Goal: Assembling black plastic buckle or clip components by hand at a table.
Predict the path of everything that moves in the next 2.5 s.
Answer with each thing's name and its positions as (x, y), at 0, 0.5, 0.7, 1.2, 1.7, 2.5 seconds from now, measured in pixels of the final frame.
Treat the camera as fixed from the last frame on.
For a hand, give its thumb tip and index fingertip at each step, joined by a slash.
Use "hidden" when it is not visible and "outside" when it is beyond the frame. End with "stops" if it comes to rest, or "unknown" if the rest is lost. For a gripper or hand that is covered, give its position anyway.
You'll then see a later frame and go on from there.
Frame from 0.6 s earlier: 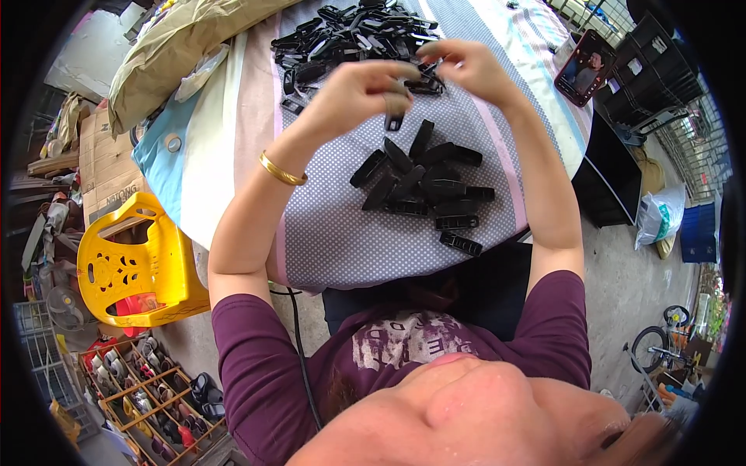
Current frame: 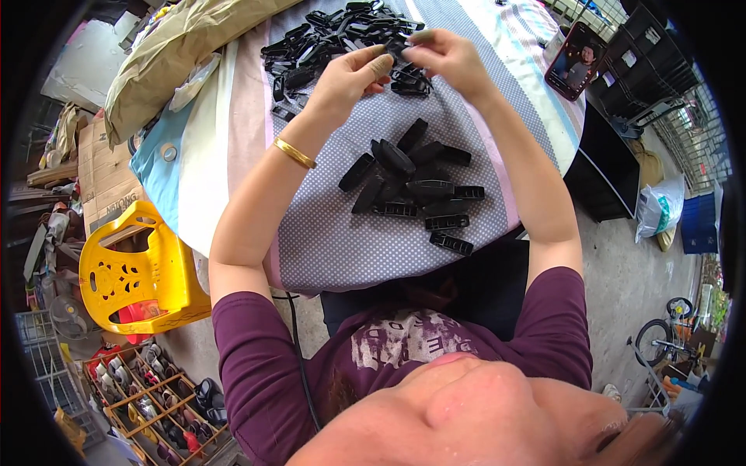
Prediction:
black plastic clip body: (394, 51) (367, 64) (369, 68) (366, 69) (383, 72) (387, 120)
small black plastic clip insert: hidden (409, 74) (384, 63) (382, 65) (393, 77) hidden
left hand: (388, 62)/(387, 54) (369, 73)/(366, 50) (374, 80)/(370, 60) (371, 77)/(370, 59) (366, 67)/(372, 53) (392, 75)/(388, 70)
right hand: (407, 54)/(407, 44) (402, 79)/(407, 62) (387, 73)/(385, 53) (384, 78)/(384, 57) (379, 83)/(383, 61) (413, 94)/(409, 73)

